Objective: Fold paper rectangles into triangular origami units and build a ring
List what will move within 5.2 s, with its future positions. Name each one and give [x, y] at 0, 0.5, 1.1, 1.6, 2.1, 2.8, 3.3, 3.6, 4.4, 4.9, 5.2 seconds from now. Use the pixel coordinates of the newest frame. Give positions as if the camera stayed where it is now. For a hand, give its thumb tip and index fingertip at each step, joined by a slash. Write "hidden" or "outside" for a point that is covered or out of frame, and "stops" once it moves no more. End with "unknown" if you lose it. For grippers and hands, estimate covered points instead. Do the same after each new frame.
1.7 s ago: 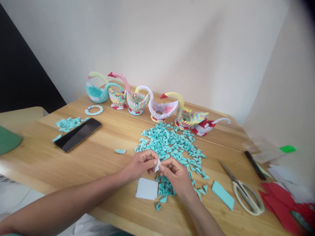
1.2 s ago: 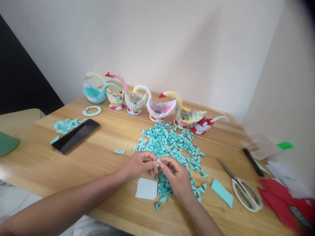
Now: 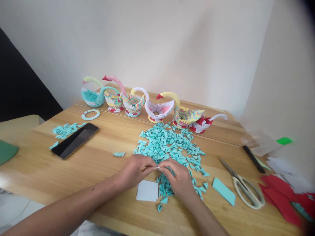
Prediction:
white folded triangular paper unit: [157, 168] [148, 170] [137, 174] stops
small white piece of paper: [148, 191] [148, 191] [145, 190] [146, 175] [157, 165] [154, 167] [154, 164] [155, 164] [155, 166] [157, 161] [157, 162]
left hand: [157, 167]/[155, 171] [148, 161]/[145, 165] [135, 173]/[133, 176] [144, 169]/[144, 175] [157, 166]/[150, 170] [155, 164]/[152, 168] [156, 168]/[155, 166] [155, 168]/[154, 168] [157, 169]/[154, 172] [155, 160]/[153, 159] [159, 164]/[153, 170]
right hand: [160, 166]/[157, 171] [157, 172]/[154, 174] [147, 197]/[143, 184] [154, 177]/[150, 180] [169, 162]/[163, 153] [162, 167]/[160, 169] [160, 166]/[161, 166] [160, 165]/[163, 170] [160, 165]/[160, 161] [163, 164]/[160, 156] [160, 166]/[157, 156]

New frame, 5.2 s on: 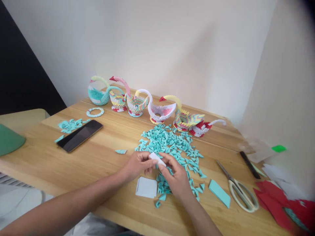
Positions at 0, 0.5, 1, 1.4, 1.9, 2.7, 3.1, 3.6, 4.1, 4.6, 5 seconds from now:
small white piece of paper: [157, 160] [157, 163] [160, 163] [159, 164] [160, 164] [159, 164] [158, 167] [161, 164] [158, 160] stops
left hand: [160, 161]/[154, 167] [158, 161]/[151, 167] [157, 163]/[152, 170] [155, 164]/[152, 172] [159, 164]/[158, 169] [158, 167]/[157, 168] [159, 168]/[153, 174] [159, 165]/[157, 164] [157, 159]/[156, 156] [157, 160]/[151, 167] [156, 161]/[149, 170]
right hand: [160, 164]/[158, 155] [165, 166]/[159, 164] [162, 164]/[162, 167] [161, 164]/[162, 169] [162, 163]/[161, 163] [162, 163]/[159, 162] [161, 165]/[158, 166] [164, 164]/[161, 160] [164, 165]/[158, 164] [164, 166]/[158, 167] [162, 162]/[163, 166]

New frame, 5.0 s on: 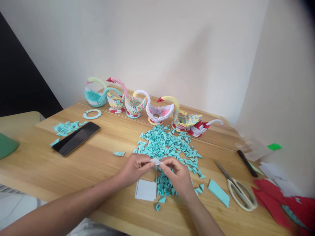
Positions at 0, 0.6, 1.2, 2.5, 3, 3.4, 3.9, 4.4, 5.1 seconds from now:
small white piece of paper: [156, 161] [154, 163] [154, 163] [157, 165] [156, 168] [154, 168] [153, 169] [154, 168] [157, 170]
left hand: [155, 163]/[148, 173] [158, 167]/[154, 172] [158, 167]/[155, 172] [159, 167]/[154, 170] [157, 168]/[153, 172] [157, 165]/[151, 174] [156, 164]/[151, 170] stops
right hand: [161, 164]/[162, 167] [161, 165]/[163, 169] [160, 166]/[162, 170] [159, 164]/[159, 164] [159, 163]/[158, 162] [160, 164]/[158, 167] [161, 168]/[155, 169] [162, 162]/[155, 163] [162, 163]/[161, 170]

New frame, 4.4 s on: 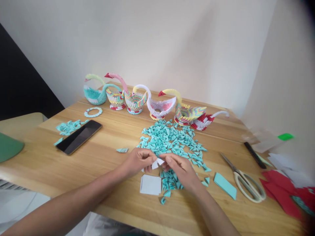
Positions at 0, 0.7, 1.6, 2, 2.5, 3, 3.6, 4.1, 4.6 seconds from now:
small white piece of paper: [157, 163] [161, 166] [161, 157] [160, 154] [159, 156] [161, 156] [160, 157] [163, 162] [162, 163]
left hand: [158, 159]/[155, 164] [161, 161]/[156, 165] [161, 159]/[159, 163] [160, 156]/[158, 164] [160, 158]/[156, 164] [159, 161]/[159, 166] [162, 162]/[157, 166] [164, 166]/[158, 167] [164, 164]/[158, 168]
right hand: [166, 157]/[159, 158] [166, 159]/[165, 165] [166, 156]/[165, 161] [164, 159]/[164, 163] [166, 161]/[161, 162] [164, 159]/[165, 163] [164, 159]/[163, 153] [163, 157]/[166, 163] [163, 158]/[166, 164]

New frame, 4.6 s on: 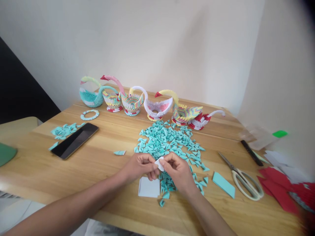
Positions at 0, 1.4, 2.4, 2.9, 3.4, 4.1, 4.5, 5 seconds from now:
left hand: [161, 166]/[156, 169] [158, 160]/[156, 168] [158, 160]/[155, 165] [159, 161]/[155, 165] [160, 162]/[155, 166] [159, 160]/[154, 165] [160, 164]/[154, 170] [157, 165]/[155, 171]
right hand: [160, 159]/[163, 166] [164, 157]/[160, 160] [160, 160]/[159, 164] [162, 160]/[159, 165] [161, 162]/[159, 166] [163, 162]/[160, 160] [164, 168]/[156, 169] [160, 163]/[160, 166]

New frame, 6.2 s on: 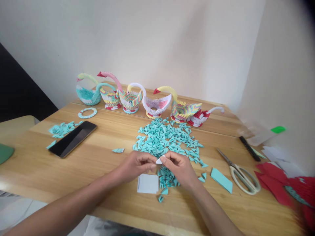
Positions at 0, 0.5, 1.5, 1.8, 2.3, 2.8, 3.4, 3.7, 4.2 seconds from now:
left hand: [158, 166]/[157, 168] [157, 164]/[154, 170] [156, 163]/[156, 168] [157, 162]/[153, 165] [157, 164]/[155, 168] [155, 160]/[154, 163] [155, 159]/[154, 163] [155, 162]/[154, 164] [156, 158]/[150, 163]

